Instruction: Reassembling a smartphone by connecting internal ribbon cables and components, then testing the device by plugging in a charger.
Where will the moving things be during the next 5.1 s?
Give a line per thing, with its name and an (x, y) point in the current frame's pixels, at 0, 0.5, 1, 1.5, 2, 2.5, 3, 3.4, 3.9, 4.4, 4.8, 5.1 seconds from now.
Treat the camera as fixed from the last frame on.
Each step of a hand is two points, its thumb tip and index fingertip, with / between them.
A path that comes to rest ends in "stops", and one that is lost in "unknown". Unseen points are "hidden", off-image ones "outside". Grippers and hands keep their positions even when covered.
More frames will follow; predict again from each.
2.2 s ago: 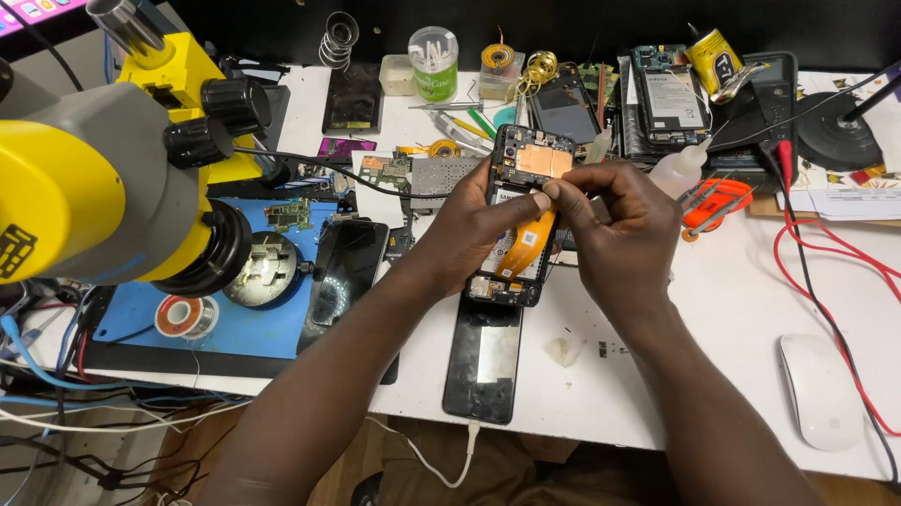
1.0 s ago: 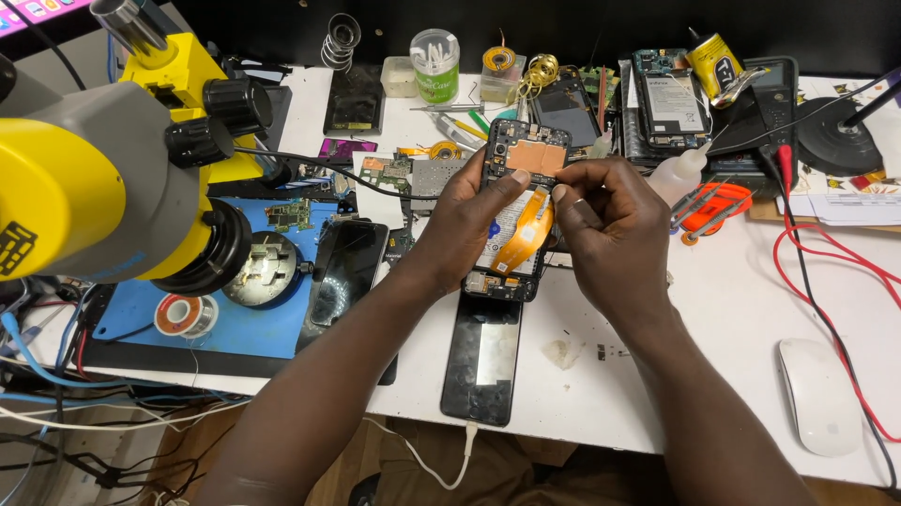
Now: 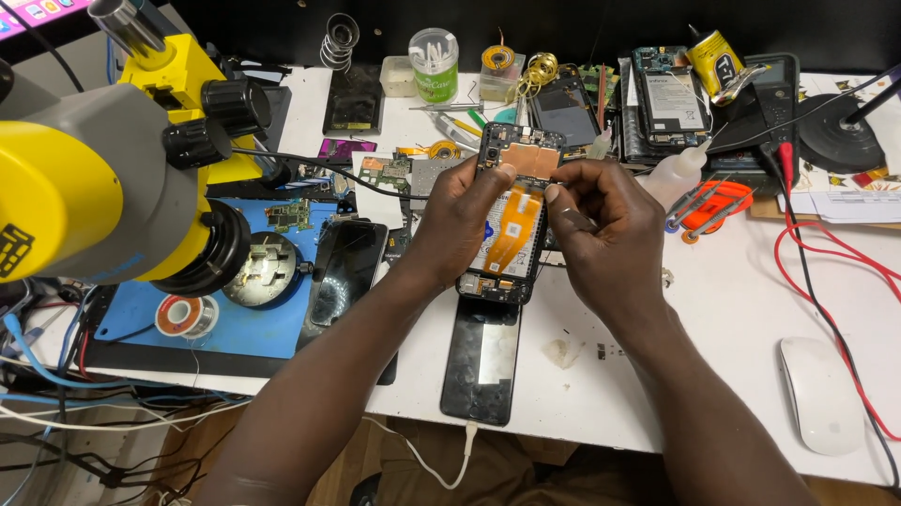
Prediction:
opened smartphone with orange ribbon cables: (510, 214) (520, 222) (528, 228) (527, 227) (521, 229) (538, 219) stops
long metal tweezers: (574, 212) (632, 166) (611, 174) (610, 187) (624, 171) (633, 188) (634, 191) (633, 192) (636, 195) (635, 198) (632, 209) (633, 208)
left hand: (516, 158)/(529, 176) (534, 177)/(540, 201) (539, 180)/(550, 203) (534, 176)/(562, 166) (533, 173)/(554, 190) (551, 214)/(560, 157) (542, 204)/(561, 155) (539, 196)/(562, 150) (543, 212)/(556, 149) (541, 206)/(561, 156) (540, 204)/(560, 166) (542, 205)/(567, 167)
right hand: (558, 185)/(558, 175) (566, 179)/(562, 178) (556, 185)/(557, 185) (559, 191)/(568, 194) (566, 174)/(559, 184) (570, 175)/(568, 168) (573, 177)/(569, 168) (575, 178)/(571, 171) (579, 180)/(576, 171) (580, 180)/(578, 172) stops

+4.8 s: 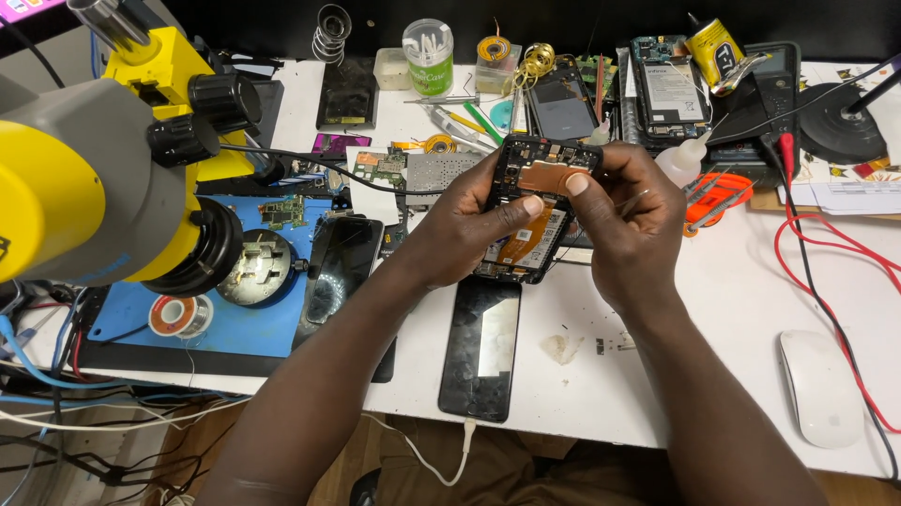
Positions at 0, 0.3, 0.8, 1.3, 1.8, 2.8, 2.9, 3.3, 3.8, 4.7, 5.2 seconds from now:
opened smartphone with orange ribbon cables: (535, 208) (536, 211) (538, 212) (537, 209) (539, 209) (531, 213) (532, 213) (530, 209) (524, 213) (518, 194) (524, 188)
long metal tweezers: (631, 205) (632, 204) (633, 202) (630, 205) (633, 202) (627, 204) (627, 203) (621, 210) (618, 208) (581, 219) (577, 220)
left hand: (537, 201)/(558, 161) (539, 202)/(564, 163) (541, 201)/(567, 158) (539, 201)/(565, 163) (541, 204)/(565, 163) (536, 212)/(557, 184) (540, 214)/(558, 183) (547, 204)/(557, 179) (543, 203)/(551, 187) (507, 190)/(529, 141) (535, 198)/(530, 162)
right hand: (576, 178)/(575, 167) (583, 175)/(582, 164) (582, 176)/(578, 164) (579, 176)/(578, 165) (582, 177)/(579, 165) (577, 173)/(575, 164) (577, 174)/(575, 164) (571, 178)/(572, 167) (565, 178)/(560, 169) (535, 191)/(538, 181) (531, 194)/(539, 192)

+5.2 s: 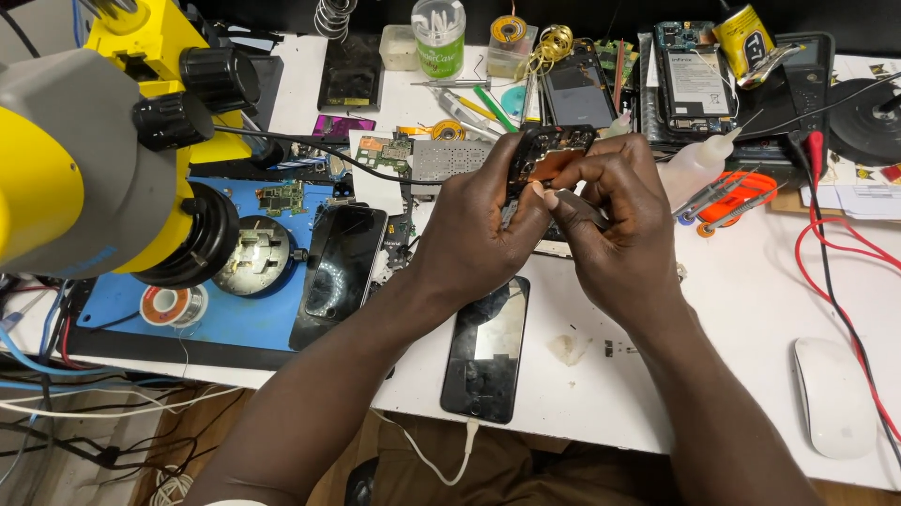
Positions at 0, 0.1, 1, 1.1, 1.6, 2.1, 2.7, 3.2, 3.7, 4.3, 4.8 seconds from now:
opened smartphone with orange ribbon cables: (542, 183) (535, 190) (525, 196) (526, 195) (530, 197) (540, 195) (539, 196) (539, 196) (539, 197) (521, 203) (522, 205)
long metal tweezers: (598, 219) (598, 221) (589, 231) (590, 231) (596, 229) (601, 223) (603, 224) (604, 231) (605, 234) (646, 201) (639, 198)
left hand: (555, 194)/(550, 154) (546, 183)/(553, 146) (523, 167)/(543, 129) (525, 166)/(543, 130) (533, 176)/(549, 142) (550, 193)/(553, 153) (545, 203)/(552, 161) (553, 203)/(552, 164) (552, 203)/(555, 164) (531, 188)/(538, 141) (544, 192)/(537, 134)
right hand: (549, 189)/(558, 187) (549, 188)/(561, 188) (550, 195)/(558, 191) (552, 193)/(558, 191) (551, 191)/(563, 184) (562, 193)/(616, 147) (564, 194)/(581, 160) (562, 195)/(583, 158) (563, 196)/(581, 159) (587, 184)/(570, 141) (569, 193)/(557, 153)

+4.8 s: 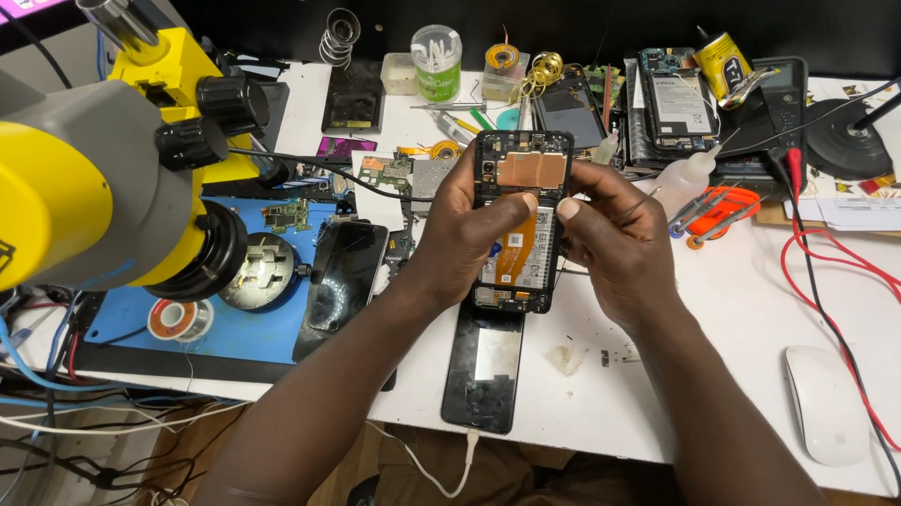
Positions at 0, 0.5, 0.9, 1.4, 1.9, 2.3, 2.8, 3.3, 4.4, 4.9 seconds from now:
opened smartphone with orange ribbon cables: (518, 221) (523, 221) (519, 217) (509, 214) (488, 200) (503, 203) (460, 247) (459, 285) (461, 289) (443, 281)
long metal tweezers: (628, 214) (619, 233) (607, 240) (586, 251) (541, 255) (529, 261) (509, 298) (509, 253) (573, 212) (609, 215)
left hand: (538, 208)/(532, 155) (547, 207)/(539, 158) (540, 202)/(532, 161) (524, 204)/(513, 160) (499, 171)/(480, 106) (464, 163)/(487, 97) (389, 148)/(480, 165) (401, 138)/(473, 185) (416, 136)/(469, 195) (393, 127)/(448, 195)
right hand: (562, 209)/(550, 172) (555, 206)/(549, 172) (549, 209)/(546, 174) (532, 218)/(532, 172) (497, 234)/(513, 187) (500, 274)/(511, 199) (484, 314)/(470, 240) (526, 226)/(513, 257) (507, 230)/(505, 224) (537, 227)/(534, 219)

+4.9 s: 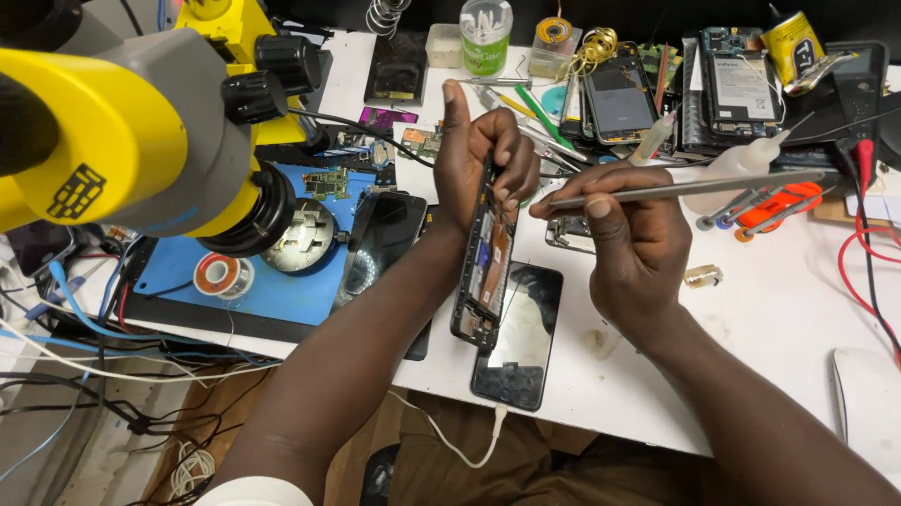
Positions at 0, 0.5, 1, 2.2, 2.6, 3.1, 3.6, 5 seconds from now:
opened smartphone with orange ribbon cables: (489, 253) (517, 269) stops
long metal tweezers: (679, 190) (660, 196) (652, 200) (647, 202) stops
left hand: (449, 92)/(501, 165) (495, 108)/(529, 182) (507, 111)/(528, 186) (510, 119)/(519, 192) (513, 120)/(524, 192) (515, 118)/(525, 191) (503, 114)/(528, 188) (511, 115)/(529, 193)
right hand: (600, 199)/(594, 192) (577, 214)/(573, 206) (570, 218)/(567, 215) (566, 221)/(561, 219) stops

